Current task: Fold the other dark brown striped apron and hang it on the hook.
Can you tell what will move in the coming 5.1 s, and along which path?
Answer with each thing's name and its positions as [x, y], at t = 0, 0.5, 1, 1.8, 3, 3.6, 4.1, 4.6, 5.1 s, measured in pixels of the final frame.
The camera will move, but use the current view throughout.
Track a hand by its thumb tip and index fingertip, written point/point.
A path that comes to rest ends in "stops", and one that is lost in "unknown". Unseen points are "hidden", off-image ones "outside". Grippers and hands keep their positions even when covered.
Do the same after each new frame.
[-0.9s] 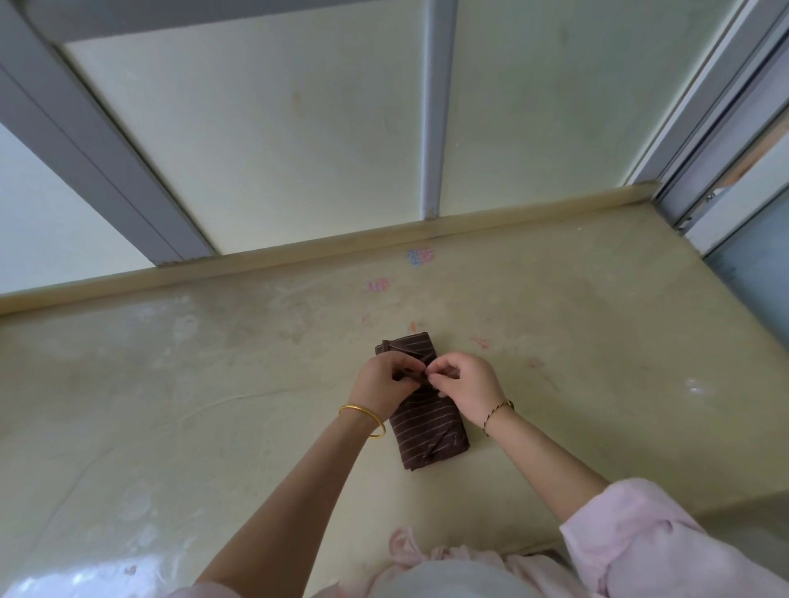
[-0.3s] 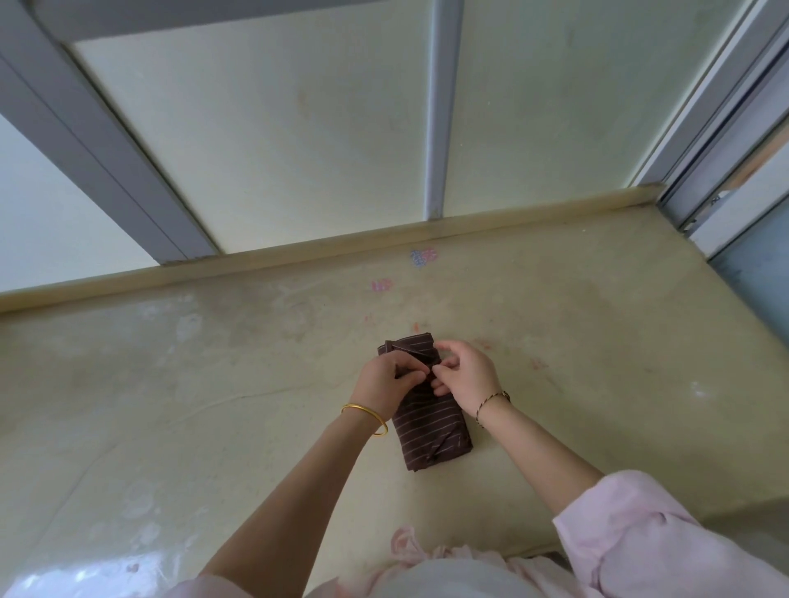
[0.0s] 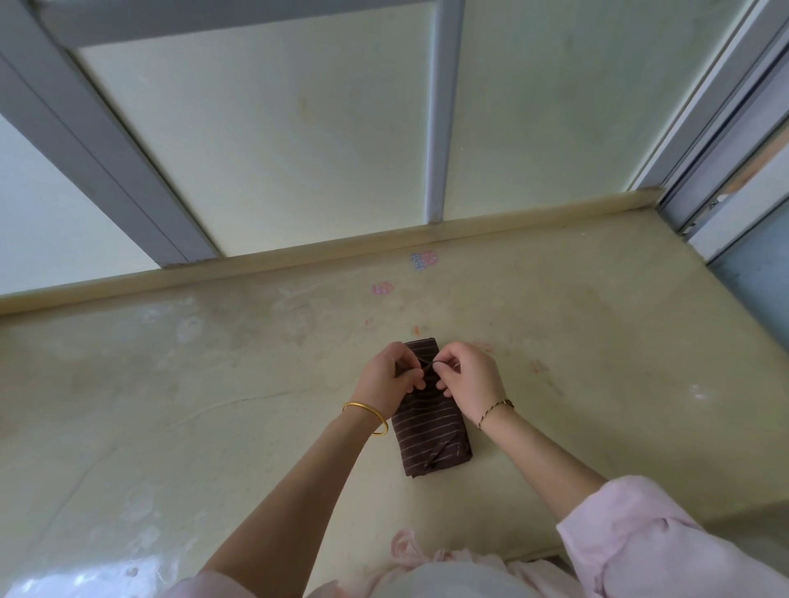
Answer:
folded dark brown striped apron: [428, 409] [426, 411] [425, 413] [424, 411] [424, 409] [414, 417] [417, 418] [414, 420] [408, 419]
left hand: [417, 370]/[418, 368] [414, 380]/[418, 374] [416, 376]/[411, 369] [422, 356]/[422, 373] [422, 378]/[415, 382] [415, 390]/[426, 376] [407, 377]/[412, 378] [421, 384]/[413, 389] [401, 391]/[400, 395]
right hand: [438, 358]/[434, 363] [438, 367]/[422, 367] [429, 375]/[419, 376] [431, 372]/[440, 373] [438, 383]/[439, 387] [429, 384]/[423, 382] [427, 381]/[422, 391] [427, 388]/[417, 386] [430, 394]/[427, 397]

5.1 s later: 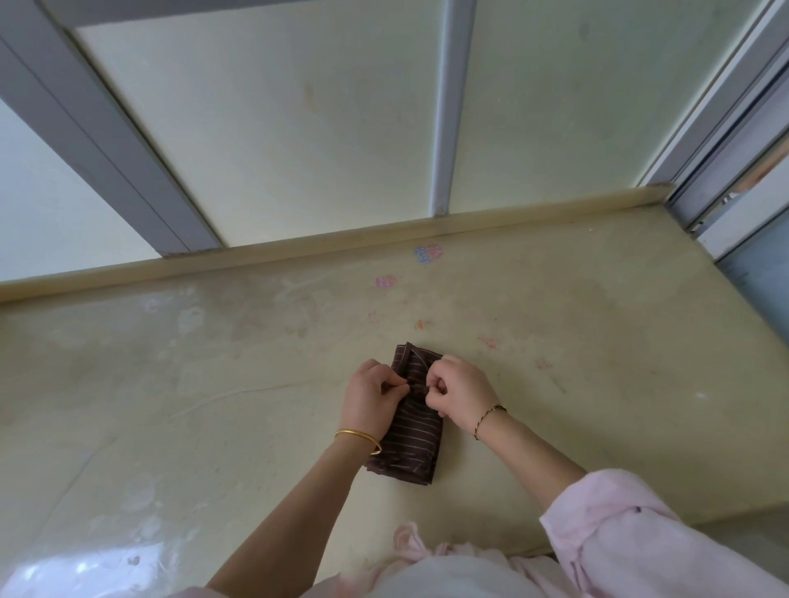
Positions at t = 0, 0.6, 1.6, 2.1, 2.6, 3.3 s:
folded dark brown striped apron: [411, 414] [406, 405] outside outside outside outside
left hand: [404, 385]/[404, 389] [393, 371]/[391, 365] outside unknown
right hand: [433, 389]/[431, 392] [424, 380]/[430, 365] outside outside outside outside

